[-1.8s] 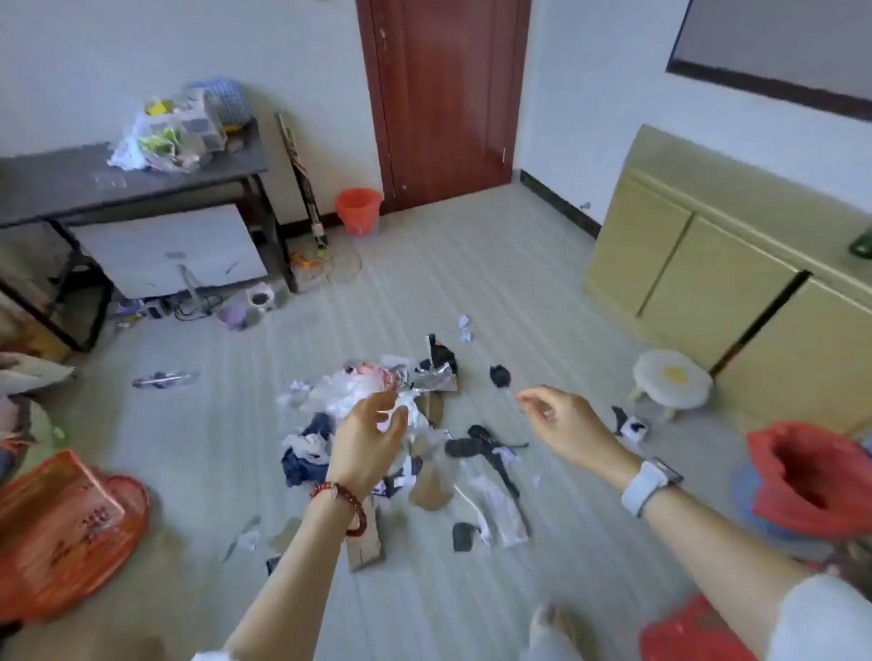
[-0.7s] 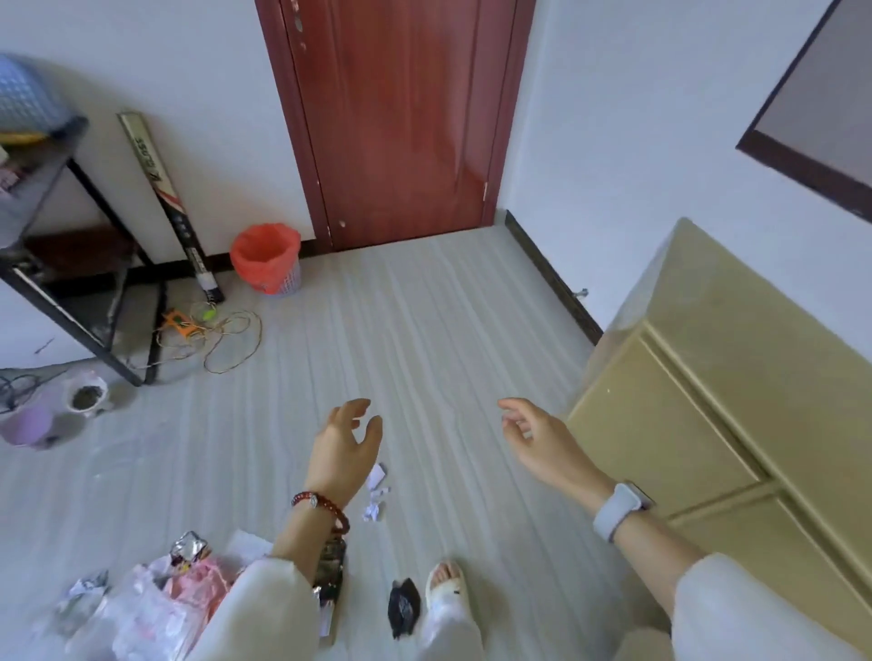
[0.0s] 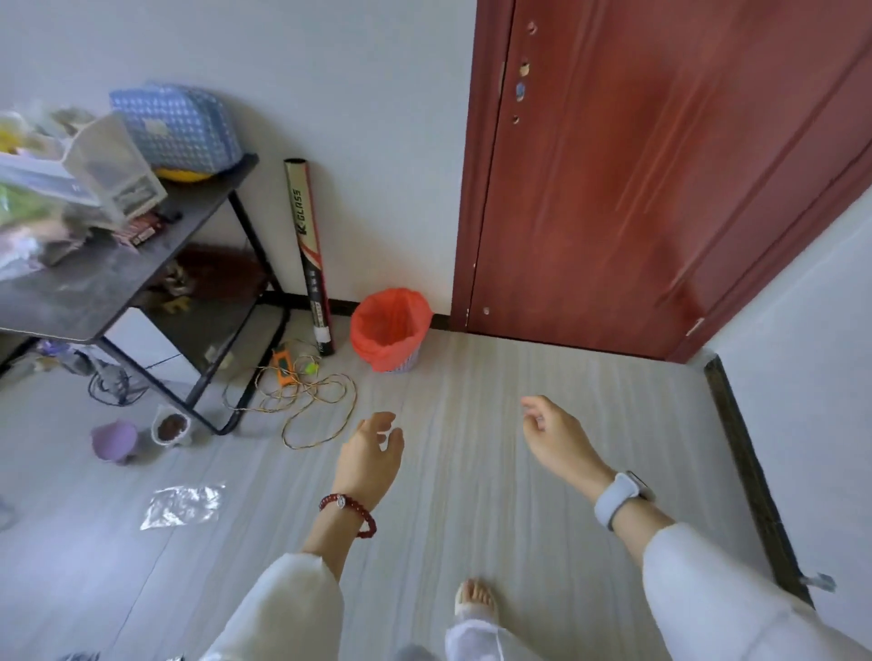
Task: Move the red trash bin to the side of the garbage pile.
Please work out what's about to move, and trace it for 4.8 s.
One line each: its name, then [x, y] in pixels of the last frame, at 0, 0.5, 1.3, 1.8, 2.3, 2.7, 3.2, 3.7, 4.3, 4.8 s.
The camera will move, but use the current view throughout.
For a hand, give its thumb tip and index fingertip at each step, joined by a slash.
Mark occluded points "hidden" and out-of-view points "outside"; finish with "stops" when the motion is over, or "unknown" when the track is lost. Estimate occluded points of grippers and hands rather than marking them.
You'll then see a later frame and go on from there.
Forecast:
trash bin with red liner: [391, 328] [391, 328] [392, 329] [354, 333] [327, 530] outside outside hidden hidden outside
left hand: [394, 427]/[392, 415] [322, 305]/[321, 305] [354, 336]/[344, 333] [311, 361]/[293, 362] outside outside unknown
right hand: [523, 414]/[516, 400] [410, 275]/[408, 271] [412, 302]/[403, 293] [359, 289]/[341, 285] [282, 463]/[242, 474] outside outside unknown

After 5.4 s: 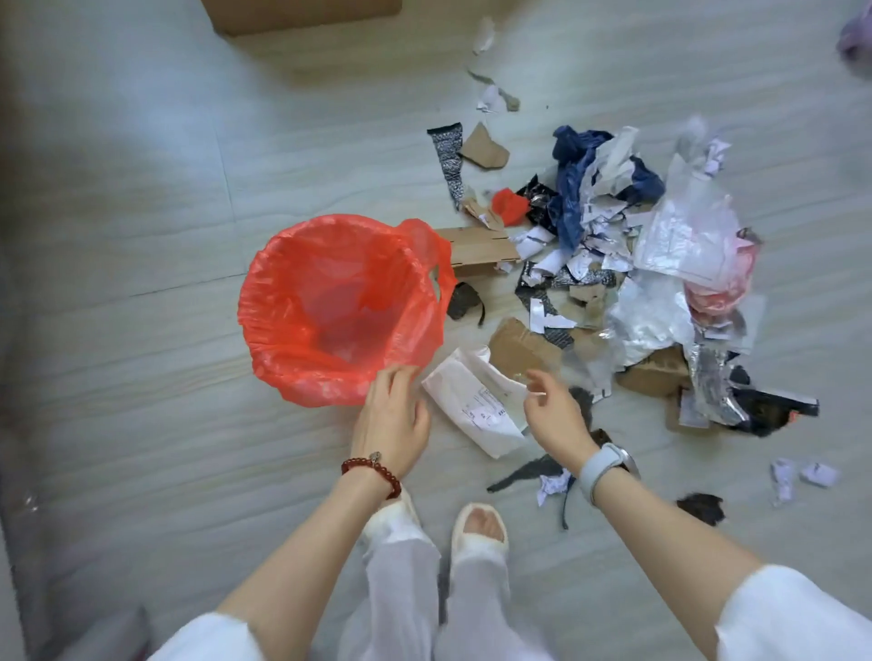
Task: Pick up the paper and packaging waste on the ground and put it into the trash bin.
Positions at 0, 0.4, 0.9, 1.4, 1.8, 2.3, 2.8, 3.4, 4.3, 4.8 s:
trash bin with red liner: [343, 308] [343, 308] [343, 308] [343, 308] [343, 308] [343, 308] [368, 308] [380, 290] stops
white padded mailer: [473, 399] [483, 403] [466, 415] [505, 408] [528, 388] [504, 304] [343, 332] [344, 348] hidden hidden
black bubble wrap scraps: [538, 466] [538, 466] [538, 466] [538, 466] [538, 466] [538, 466] [538, 466] [538, 466] [538, 466] [565, 434]
left hand: [415, 398]/[412, 366] [468, 413]/[447, 377] [452, 392]/[439, 379] [507, 402]/[512, 398] [532, 424]/[538, 386] [433, 317]/[435, 292] [261, 313]/[258, 276] [313, 294]/[303, 261] [491, 429]/[496, 414] [532, 422]/[539, 423]
right hand: [528, 393]/[521, 368] [506, 431]/[537, 381] [510, 417]/[500, 395] [511, 420]/[528, 386] [565, 378]/[537, 378] [528, 297]/[535, 288] [356, 318]/[345, 301] [361, 295]/[352, 275] [548, 469]/[577, 430] [575, 443]/[574, 432]

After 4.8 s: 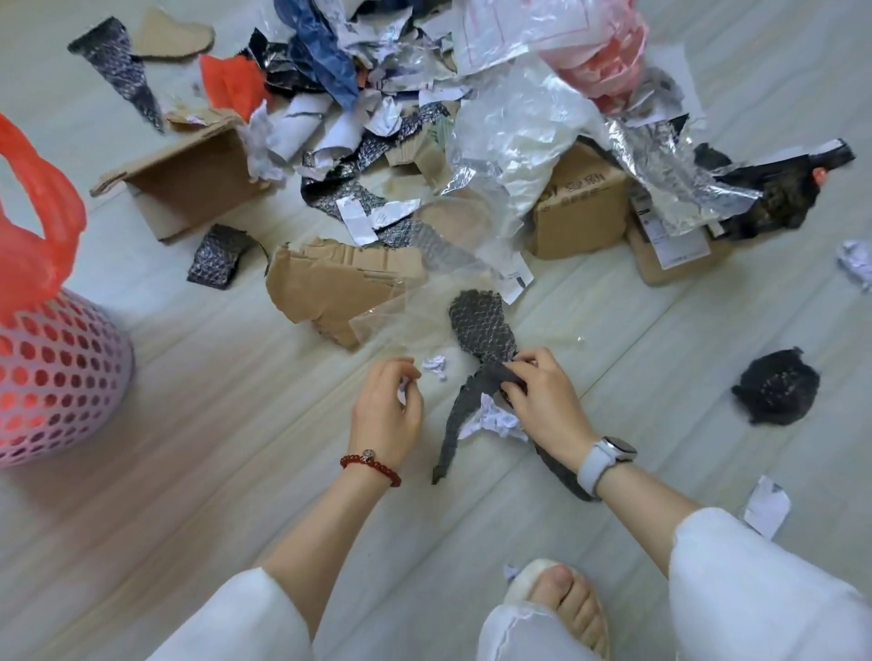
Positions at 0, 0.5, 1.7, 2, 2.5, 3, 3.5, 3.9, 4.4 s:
black bubble wrap scraps: [486, 375] [423, 383] [342, 411] [340, 448] [374, 423] [356, 393] [341, 406] [335, 394] [9, 59]
crumpled white paper: [493, 420] [493, 420] [433, 364] [481, 359] [548, 353] [489, 328] [438, 373] [446, 352] [311, 12]
clear plastic wrapper: [422, 311] [422, 311] [422, 311] [422, 311] [422, 311] [422, 311] [425, 329] [443, 304] [206, 21]
left hand: [406, 382]/[418, 377] [401, 369]/[411, 365] [322, 450]/[326, 441] [288, 453]/[329, 401] [355, 436]/[338, 439] [339, 396]/[346, 377] [356, 404]/[341, 352] [353, 368]/[342, 356] outside
right hand: [507, 380]/[502, 363] [497, 369]/[477, 344] [474, 382]/[457, 367] [459, 398]/[442, 401] [539, 362]/[566, 335] [499, 334]/[490, 330] [428, 403]/[434, 342] [475, 367]/[448, 349] [273, 28]/[273, 3]

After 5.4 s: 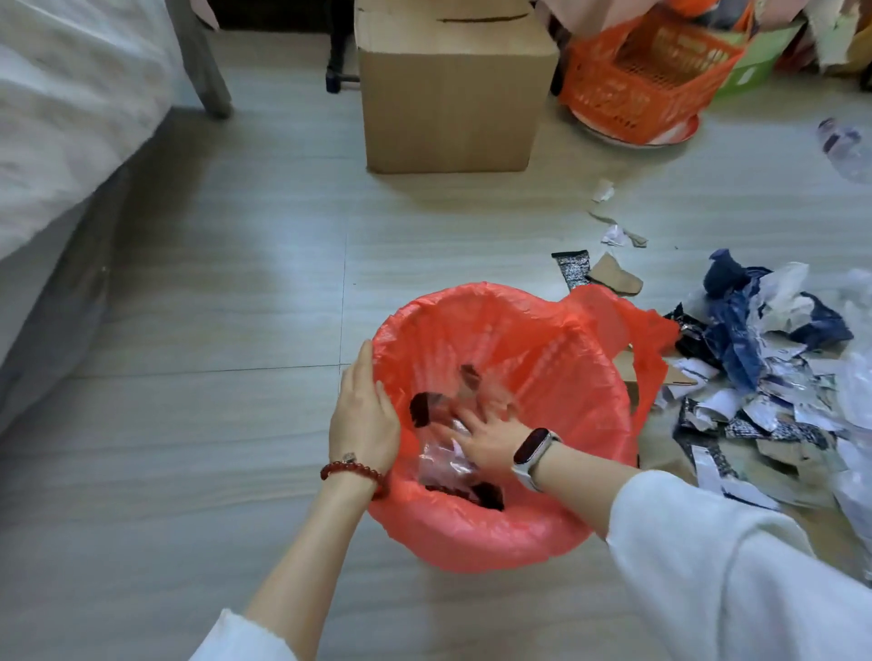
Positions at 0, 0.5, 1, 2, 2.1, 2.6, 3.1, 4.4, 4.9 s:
trash bin with red liner: [497, 423] [480, 416] stops
crumpled white paper: [599, 447] [479, 430] [479, 430] hidden hidden hidden hidden hidden hidden
clear plastic wrapper: [452, 450] [473, 455] stops
round black plastic scrap: hidden hidden hidden outside outside outside outside [761, 402] [492, 372]
torn white label: [853, 617] [853, 617] [853, 617] [853, 617] [853, 617] [842, 628] outside hidden hidden
left hand: [375, 377]/[367, 332] [386, 373]/[369, 337] [794, 435]/[800, 403] outside outside outside/[829, 641] outside [804, 358]/[738, 354] [500, 333]/[503, 313]
right hand: [450, 465]/[442, 424] [482, 484]/[456, 384] outside/[840, 422] outside outside outside outside [798, 421]/[803, 375] [578, 358]/[560, 331]

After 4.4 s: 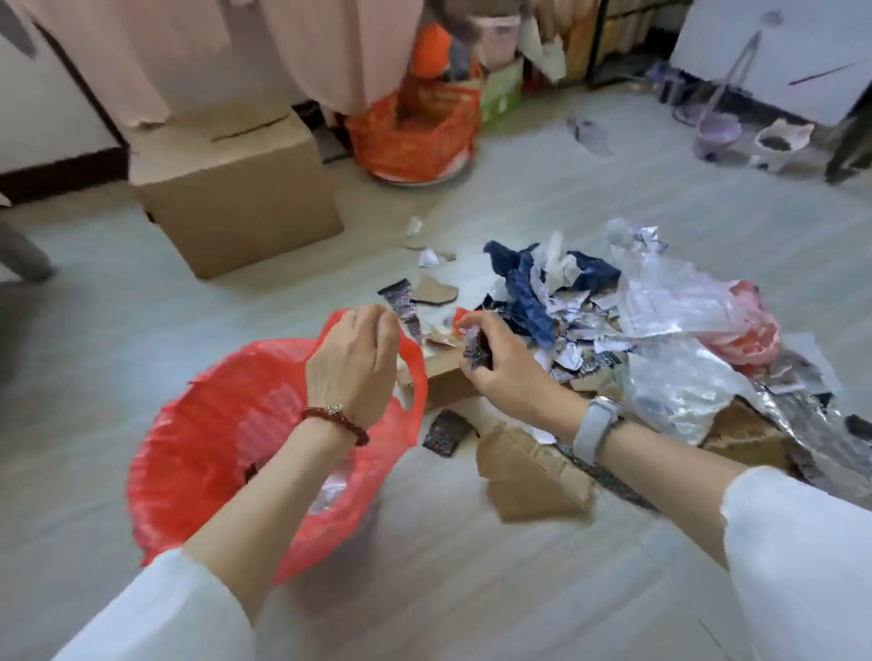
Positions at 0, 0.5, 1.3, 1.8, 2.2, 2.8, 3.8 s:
round black plastic scrap: [478, 349] [287, 412] stops
small black bubble wrap piece: [447, 432] [454, 420] [460, 408] [449, 433] [452, 448] [478, 400] [238, 494]
long black bubble wrap strip: [606, 477] [606, 477] [606, 477] [556, 412] [559, 430] [551, 411] [306, 483]
left hand: [383, 313]/[383, 325] [234, 379]/[239, 361] [456, 410]/[453, 399] [459, 441]/[452, 424] [444, 450]/[450, 436] [512, 406]/[501, 391] [193, 447]/[170, 428]
right hand: [454, 355]/[447, 320] [295, 374]/[282, 357] [568, 433]/[525, 414] [566, 436]/[566, 439] [573, 452]/[569, 443] [558, 392]/[538, 372] [300, 460]/[267, 434]

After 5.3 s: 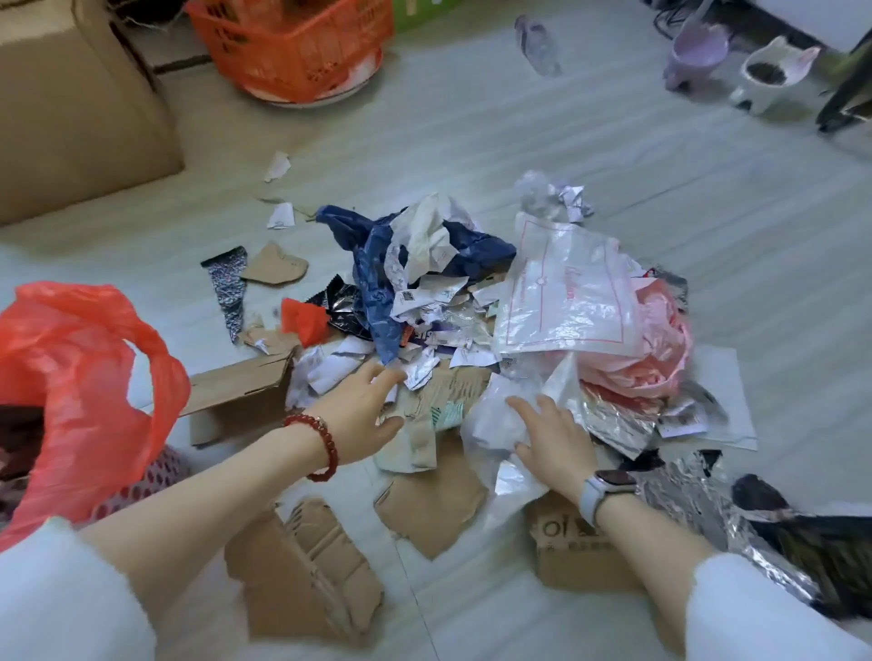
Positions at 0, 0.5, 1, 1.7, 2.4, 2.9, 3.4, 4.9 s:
translucent white plastic bag: [515, 433] [439, 442] [330, 468] [331, 505] [323, 472] [361, 440] [359, 450] [359, 459]
white card and green striped tag: hidden [506, 400] [506, 400] [496, 402] [502, 410] [495, 417] [520, 395] [481, 393]
curled white paper scrap: [378, 387] [378, 387] [378, 387] [378, 387] [378, 387] [378, 387] [380, 385] [390, 411]
left hand: [408, 410]/[408, 366] [468, 463]/[455, 381] [294, 457]/[346, 410] [366, 559]/[371, 467] [321, 466]/[326, 445] [364, 426]/[409, 384] [355, 446]/[390, 388] [368, 429]/[399, 399]
right hand: [519, 433]/[510, 386] [448, 431]/[432, 405] [418, 475]/[410, 418] [476, 432]/[446, 405] [474, 428]/[501, 384] [483, 444]/[498, 400] [526, 408]/[521, 381] [478, 393]/[472, 366]

